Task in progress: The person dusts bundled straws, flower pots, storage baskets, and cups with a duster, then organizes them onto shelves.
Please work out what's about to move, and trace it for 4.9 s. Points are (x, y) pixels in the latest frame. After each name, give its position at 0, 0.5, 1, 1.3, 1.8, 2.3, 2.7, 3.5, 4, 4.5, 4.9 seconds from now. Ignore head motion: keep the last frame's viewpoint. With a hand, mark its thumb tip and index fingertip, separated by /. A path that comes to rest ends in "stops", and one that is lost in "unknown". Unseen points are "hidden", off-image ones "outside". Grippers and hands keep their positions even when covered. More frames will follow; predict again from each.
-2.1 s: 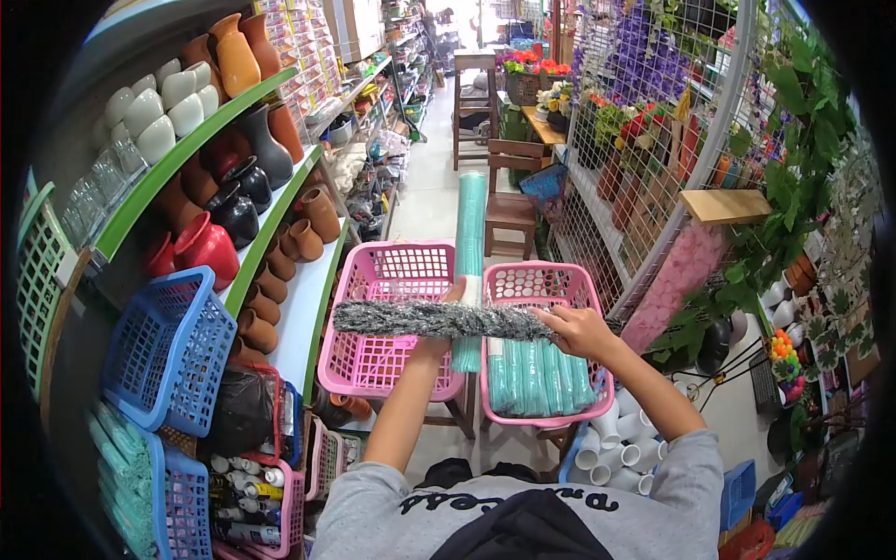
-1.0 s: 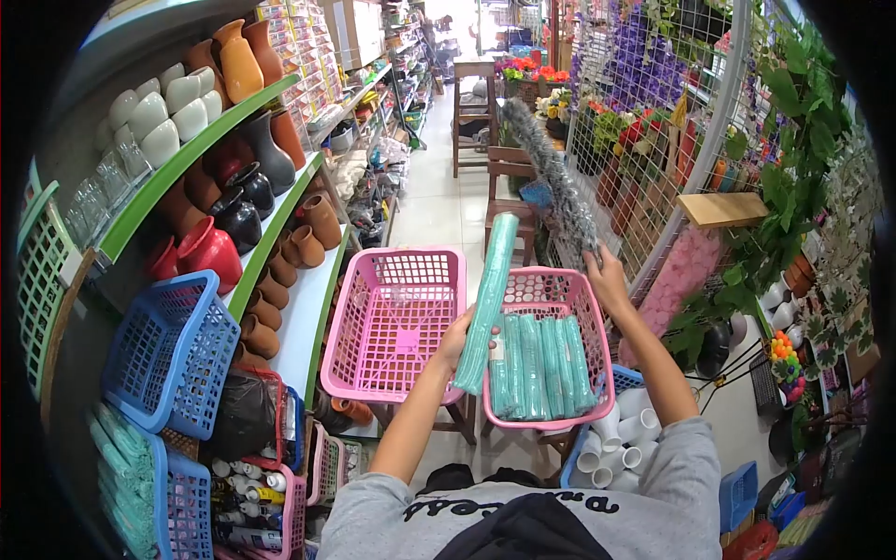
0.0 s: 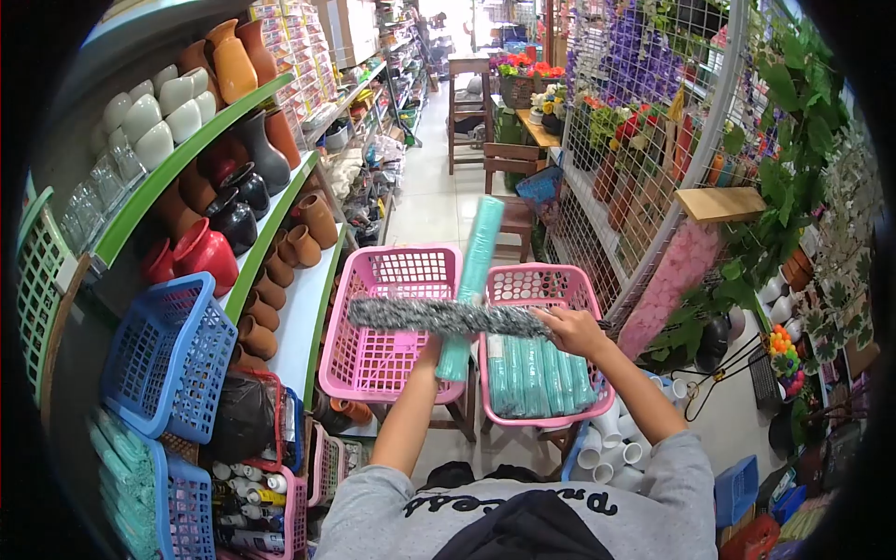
gray fluffy duster: (465, 319) (539, 241) (510, 313) (504, 317) (508, 325) stops
teal straw bundle: (470, 287) (470, 314) (465, 322) (459, 326) (426, 343) (359, 460) (295, 551) (126, 513) (113, 475) stops
left hand: (455, 304)/(473, 302) (459, 322)/(480, 320) (449, 322)/(475, 325) (442, 328)/(469, 332) (405, 356)/(424, 346) (358, 493)/(325, 467) outside unknown
right hand: (555, 328)/(537, 308) (560, 294)/(563, 280) (512, 351)/(524, 340) (501, 365)/(519, 343) (428, 364)/(431, 339) (372, 493)/(359, 463) outside unknown

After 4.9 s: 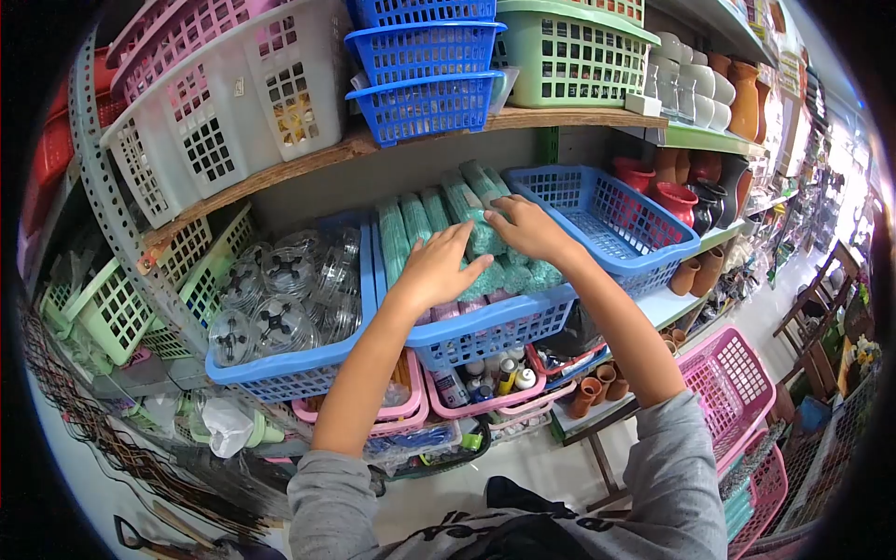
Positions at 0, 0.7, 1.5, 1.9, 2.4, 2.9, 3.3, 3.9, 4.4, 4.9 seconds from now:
gray fluffy duster: (749, 465) (749, 465) (749, 465) (749, 465) (749, 465) (749, 465) (749, 465) (749, 465) (747, 471) (795, 446)
teal straw bundle: (727, 536) (727, 536) (727, 536) (727, 536) (727, 536) (727, 536) (727, 536) (732, 525) (759, 457) (774, 421)
left hand: (488, 261)/(465, 219) (495, 341)/(488, 295) (446, 539)/(441, 539) (484, 512)/(480, 517) (547, 485)/(544, 484) (706, 536)/(710, 535) (721, 537)/(725, 534) (737, 519)/(732, 518) (767, 460)/(764, 463) (780, 415)/(776, 432)
right hand: (490, 212)/(495, 207) (508, 301)/(510, 261) (570, 552)/(572, 549) outside outside (695, 554)/(698, 551) (713, 549)/(726, 547) (729, 530)/(735, 533) (719, 491)/(729, 495) (781, 466)/(779, 468)

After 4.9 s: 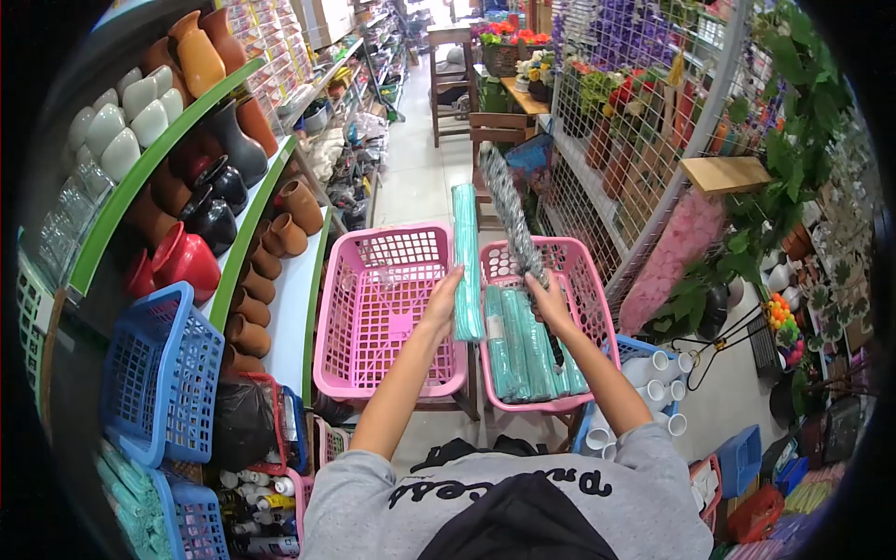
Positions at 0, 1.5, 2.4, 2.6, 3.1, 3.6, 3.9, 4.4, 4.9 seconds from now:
gray fluffy duster: (522, 245) (596, 163) (504, 229) (479, 317) (519, 218) (559, 195) (533, 226) (540, 222) (510, 295)
teal straw bundle: (466, 262) (496, 261) (478, 275) (483, 251) (483, 276) (500, 287) (487, 296) (480, 291) (471, 293)
left hand: (456, 265)/(477, 274) (483, 267)/(506, 279) (471, 268)/(492, 272) (473, 266)/(494, 273) (480, 277)/(496, 279) (482, 291)/(510, 297) (477, 292)/(504, 295) (470, 295)/(495, 296) (465, 303)/(479, 300)
right hand: (529, 281)/(531, 279) (609, 222)/(610, 210) (567, 306)/(562, 277) (565, 329)/(546, 306) (570, 299)/(568, 274) (586, 266)/(585, 242) (578, 289)/(573, 263) (558, 295)/(560, 270) (522, 321)/(528, 306)

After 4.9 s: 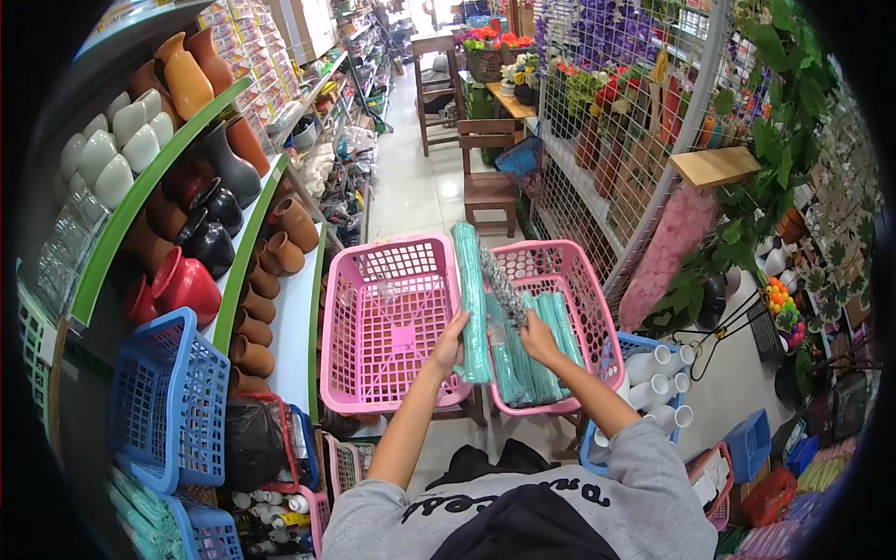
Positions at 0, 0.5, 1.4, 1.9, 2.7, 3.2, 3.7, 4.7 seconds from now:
teal straw bundle: (472, 302) (469, 302) (448, 316) (430, 409) outside outside hidden hidden
left hand: (466, 313)/(480, 309) (479, 322)/(463, 301) (441, 343)/(438, 320) (444, 458)/(412, 420) outside unknown
right hand: (523, 325)/(528, 311) (507, 344)/(522, 320) (456, 350)/(462, 318) (453, 453)/(449, 408) outside unknown

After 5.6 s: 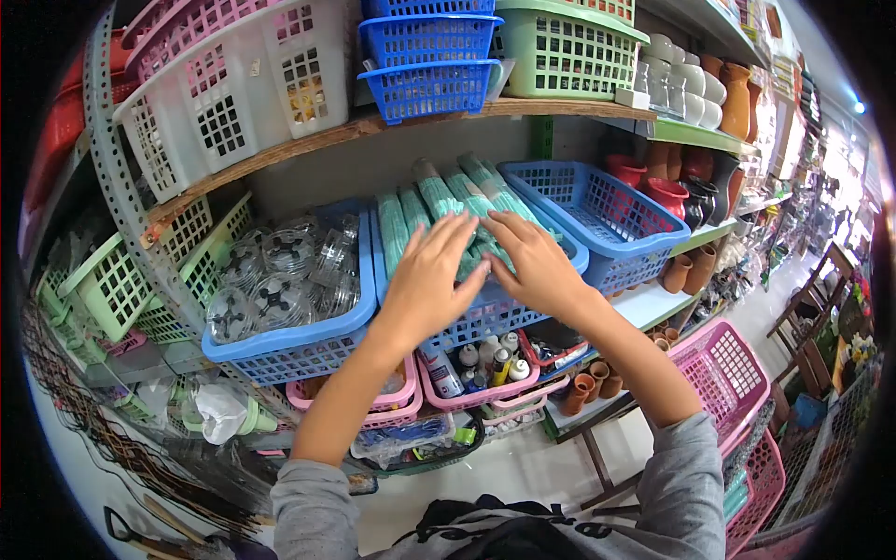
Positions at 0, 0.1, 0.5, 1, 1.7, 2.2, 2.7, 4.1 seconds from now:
teal straw bundle: (723, 522) (723, 522) (723, 522) (723, 522) (723, 522) (723, 522) (713, 528) (758, 429)
left hand: (480, 267)/(471, 219) (491, 302)/(487, 260) (466, 440)/(469, 421) (423, 507)/(420, 502) (590, 522)/(593, 517) (726, 521)/(738, 515) (727, 522)/(735, 517) (754, 426)/(754, 443)
right hand: (493, 256)/(494, 222) (506, 285)/(503, 249) (557, 452)/(559, 436) outside outside (719, 531)/(721, 531) (704, 533)/(709, 540) (729, 469)/(741, 464)

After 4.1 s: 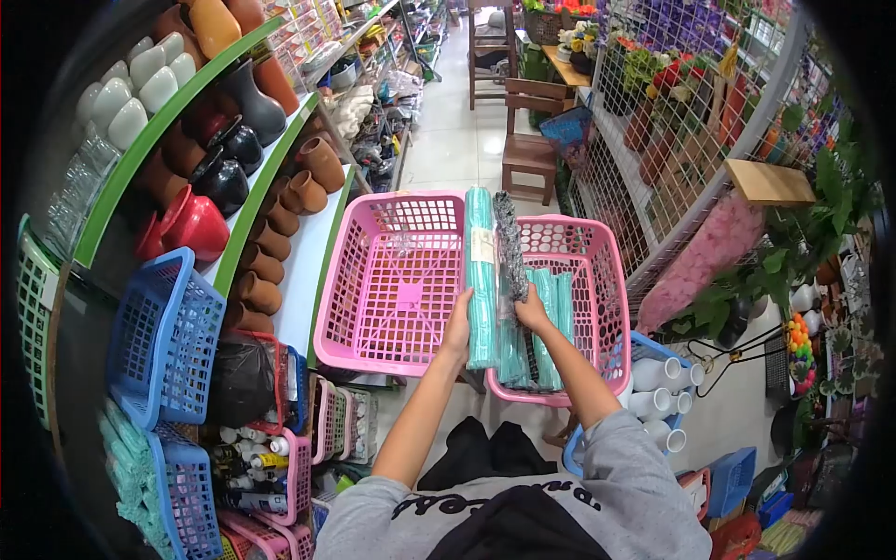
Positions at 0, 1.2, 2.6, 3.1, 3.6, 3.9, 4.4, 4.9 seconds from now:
gray fluffy duster: (515, 277) (507, 319) (609, 200) (521, 284) (481, 361) (607, 184) (544, 249) (585, 202)
teal straw bundle: (482, 277) (538, 261) (532, 284) (524, 283) (510, 274) (513, 287) (503, 288) (521, 301)
left hand: (468, 288)/(492, 295) (508, 277)/(532, 286) (513, 292)/(535, 296) (503, 299)/(525, 296) (493, 288)/(515, 291) (502, 298)/(512, 280) (493, 291)/(519, 297) (517, 311)/(518, 287)
right hand: (516, 301)/(526, 279) (586, 344)/(569, 320) (631, 265)/(635, 237) (601, 324)/(587, 301) (572, 366)/(554, 342) (620, 263)/(623, 237) (601, 314)/(590, 285) (608, 286)/(610, 254)

